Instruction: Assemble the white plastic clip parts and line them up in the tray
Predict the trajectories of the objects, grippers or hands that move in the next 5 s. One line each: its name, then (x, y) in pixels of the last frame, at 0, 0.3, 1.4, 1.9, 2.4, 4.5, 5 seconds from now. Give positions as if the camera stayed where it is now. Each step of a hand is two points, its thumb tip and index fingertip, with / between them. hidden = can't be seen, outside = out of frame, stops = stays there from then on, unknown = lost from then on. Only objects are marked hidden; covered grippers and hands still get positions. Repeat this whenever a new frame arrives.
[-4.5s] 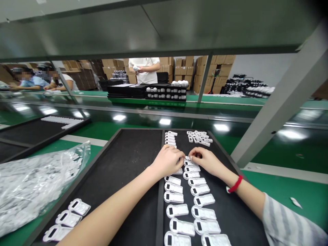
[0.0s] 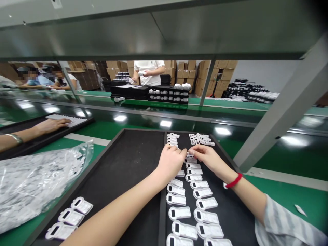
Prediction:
white plastic clip body: hidden hidden hidden hidden (196, 144) (188, 151) (188, 151)
left hand: (182, 155)/(184, 155) (184, 154)/(187, 149) (185, 160)/(187, 158) (185, 159)/(187, 156) (186, 159)/(187, 156) (184, 157)/(185, 155) (184, 157)/(185, 154)
right hand: (188, 151)/(189, 154) (191, 150)/(190, 153) (191, 154)/(192, 155) (193, 156)/(190, 158) (193, 145)/(194, 143) unknown

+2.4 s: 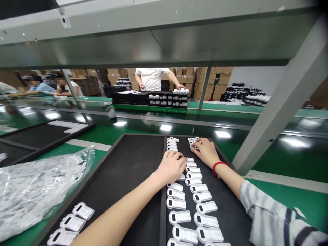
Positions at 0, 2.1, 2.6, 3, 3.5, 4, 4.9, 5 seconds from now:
white plastic clip body: (195, 148) (187, 155) (187, 155) (188, 155) (187, 156) stops

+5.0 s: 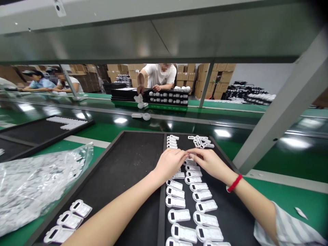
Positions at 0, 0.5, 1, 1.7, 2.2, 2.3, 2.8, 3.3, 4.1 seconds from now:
right hand: (191, 156)/(186, 155) (194, 152)/(192, 154) (194, 151)/(190, 151) (187, 150)/(189, 153) (186, 149)/(187, 149) (185, 148)/(186, 149) (194, 154)/(189, 155) stops

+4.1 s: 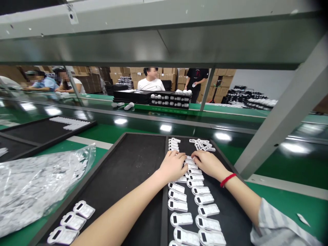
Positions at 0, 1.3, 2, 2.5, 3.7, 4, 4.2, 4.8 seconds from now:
small white plastic insert: hidden hidden hidden (207, 159) (200, 157) (202, 160) (202, 160) (200, 153)
left hand: (187, 164)/(187, 157) (183, 159)/(186, 156) (186, 160)/(188, 160) (182, 152)/(186, 152) (188, 146)/(191, 145) (187, 148)/(189, 146) (184, 148)/(191, 149) (187, 147)/(194, 147)
right hand: (195, 158)/(192, 159) (189, 174)/(186, 174) (187, 167)/(185, 171) (204, 155)/(209, 160) (200, 157)/(198, 159) (202, 159)/(199, 159) (204, 159)/(201, 160) (201, 152)/(201, 153)

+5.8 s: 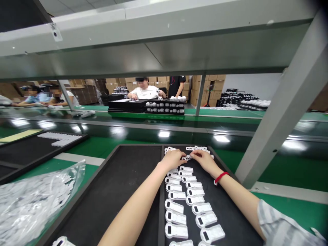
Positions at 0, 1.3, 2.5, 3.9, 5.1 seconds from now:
white plastic clip body: (187, 158) (187, 161) (189, 159) (186, 166) (186, 164)
left hand: (187, 162)/(187, 157) (187, 160)/(187, 161) (188, 157)/(190, 158) (186, 168)/(185, 164) (211, 208)/(210, 209)
right hand: (189, 153)/(190, 155) (187, 160)/(188, 159) (190, 153)/(190, 156) (201, 162)/(201, 160) unknown

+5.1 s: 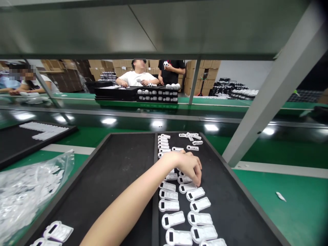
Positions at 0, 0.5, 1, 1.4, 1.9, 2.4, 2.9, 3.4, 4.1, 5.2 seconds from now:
white plastic clip body: (193, 148) (194, 148) (193, 148) (193, 149) (192, 140) (192, 138) (193, 138) (192, 139) (175, 141) hidden
white plastic clip body: (197, 143) (197, 143) (197, 143) (197, 143) (197, 143) (197, 143) hidden hidden (197, 142) (195, 155)
left hand: (199, 186)/(199, 186) (190, 150)/(194, 150) (188, 150)/(190, 151) (193, 151)/(192, 149) (190, 143)/(191, 138) (193, 142)/(193, 139) (195, 141)/(197, 142) (192, 140)/(195, 139) (174, 140)/(177, 139) (195, 156)/(195, 153)

